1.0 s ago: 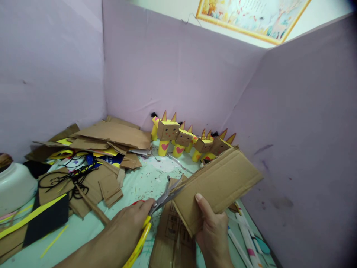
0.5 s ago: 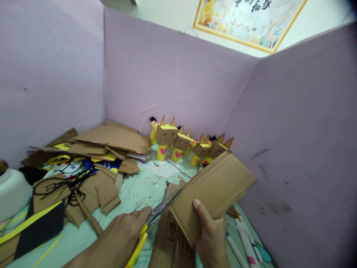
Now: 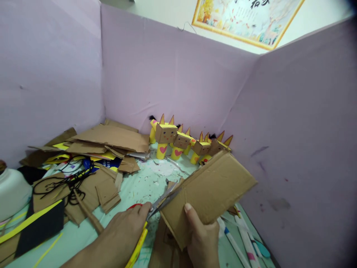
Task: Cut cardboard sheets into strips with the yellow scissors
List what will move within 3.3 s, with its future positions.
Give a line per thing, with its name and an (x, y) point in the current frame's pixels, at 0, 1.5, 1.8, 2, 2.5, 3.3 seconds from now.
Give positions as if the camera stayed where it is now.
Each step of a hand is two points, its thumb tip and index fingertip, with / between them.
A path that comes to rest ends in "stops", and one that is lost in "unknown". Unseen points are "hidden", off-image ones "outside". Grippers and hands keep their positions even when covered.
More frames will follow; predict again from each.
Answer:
plain rectangular cardboard piece: (208, 197) (202, 201) (197, 202) (192, 206) (191, 209) (190, 211)
right hand: (188, 204)/(192, 199) (179, 209)/(189, 196) (199, 199)/(201, 186) (188, 203)/(191, 189) (182, 210)/(179, 206) (182, 210)/(185, 199)

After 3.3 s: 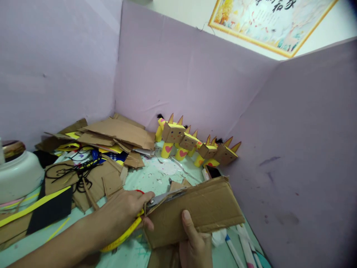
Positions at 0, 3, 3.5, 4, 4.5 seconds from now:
yellow and red handled scissors: hidden (155, 211) (152, 211) (149, 212) (148, 215)
plain rectangular cardboard piece: (193, 213) (184, 222) (168, 227) (164, 234) (163, 237)
right hand: (186, 210)/(189, 200) (176, 217)/(170, 214) (198, 204)/(195, 190) (188, 209)/(187, 195) (188, 210)/(190, 194)

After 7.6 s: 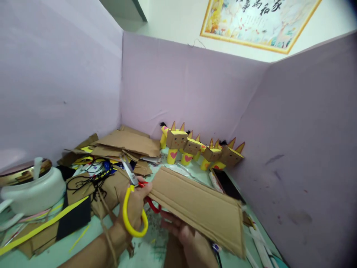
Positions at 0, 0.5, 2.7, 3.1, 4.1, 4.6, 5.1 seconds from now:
yellow and red handled scissors: (136, 186) hidden (141, 183) (149, 193) (137, 178) (141, 183) (128, 171)
plain rectangular cardboard piece: (196, 208) (238, 206) (205, 203) (180, 207) (174, 225) (169, 235) (145, 214)
cardboard piece with printed symbols and tape: (177, 249) (177, 249) (177, 249) (177, 249) (177, 249) (177, 249) (187, 236)
right hand: (185, 233)/(175, 209) (219, 201)/(215, 200) (196, 207)/(200, 191) (186, 210)/(182, 204) (182, 215)/(177, 223) (182, 216)/(179, 231) (197, 211)/(208, 234)

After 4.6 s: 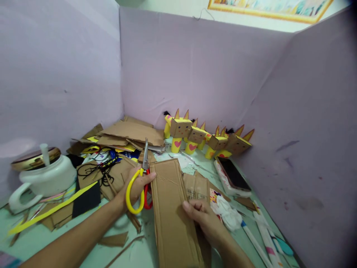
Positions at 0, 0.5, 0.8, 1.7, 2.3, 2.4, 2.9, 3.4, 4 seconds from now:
yellow and red handled scissors: (144, 170) (131, 159) (136, 162) (143, 170) (141, 168) (140, 167) (146, 169) (151, 173) (149, 171)
plain rectangular cardboard piece: (173, 216) (149, 197) (154, 202) (168, 182) (161, 199) (159, 203) (151, 222) (153, 231) (178, 193)
cardboard piece with printed symbols and tape: (196, 208) (189, 218) (187, 215) (165, 195) (169, 206) (168, 203) (172, 209) (172, 213) (169, 196)
left hand: (156, 171)/(153, 171) (147, 164)/(142, 162) (149, 166)/(144, 165) (154, 169)/(154, 173) (155, 170)/(154, 168) (155, 169)/(154, 169) (159, 170)/(158, 173) (167, 178)/(167, 173) (159, 179)/(155, 174)
right hand: (185, 199)/(182, 213) (200, 196)/(211, 216) (192, 210)/(200, 194) (160, 220)/(163, 180) (178, 192)/(174, 184) (190, 184)/(189, 178) (174, 208)/(173, 191) (173, 214)/(174, 195) (180, 193)/(180, 192)

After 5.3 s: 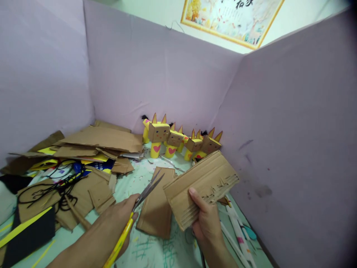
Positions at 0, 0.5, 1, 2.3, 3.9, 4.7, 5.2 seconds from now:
yellow and red handled scissors: (136, 209) (140, 213) hidden (125, 193) (112, 188) (125, 194) (108, 179)
cardboard piece with printed symbols and tape: (201, 188) (198, 189) (173, 202) (190, 214) (157, 219) (153, 210) (141, 244)
left hand: (137, 211)/(141, 198) (139, 224)/(148, 210) unknown
right hand: (192, 188)/(200, 177) (190, 190)/(199, 177) (172, 204)/(175, 185) (169, 202)/(157, 214) unknown

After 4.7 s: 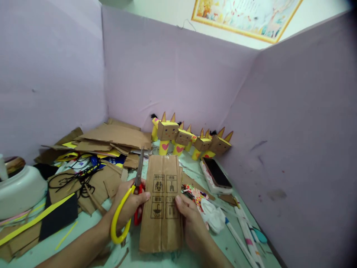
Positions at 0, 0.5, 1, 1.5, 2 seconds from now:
yellow and red handled scissors: (137, 186) (123, 171) (111, 165) (125, 188) (141, 188)
cardboard piece with printed symbols and tape: (162, 203) (152, 231) (156, 178) (197, 233) (176, 200)
left hand: (152, 193)/(148, 189) (137, 174)/(137, 173) (133, 166)/(126, 164) (144, 193)/(140, 184) (155, 191)/(150, 186)
right hand: (174, 198)/(165, 193) (166, 220)/(175, 234) (199, 184)/(197, 181) (169, 223)/(148, 243) (184, 192)/(186, 182)

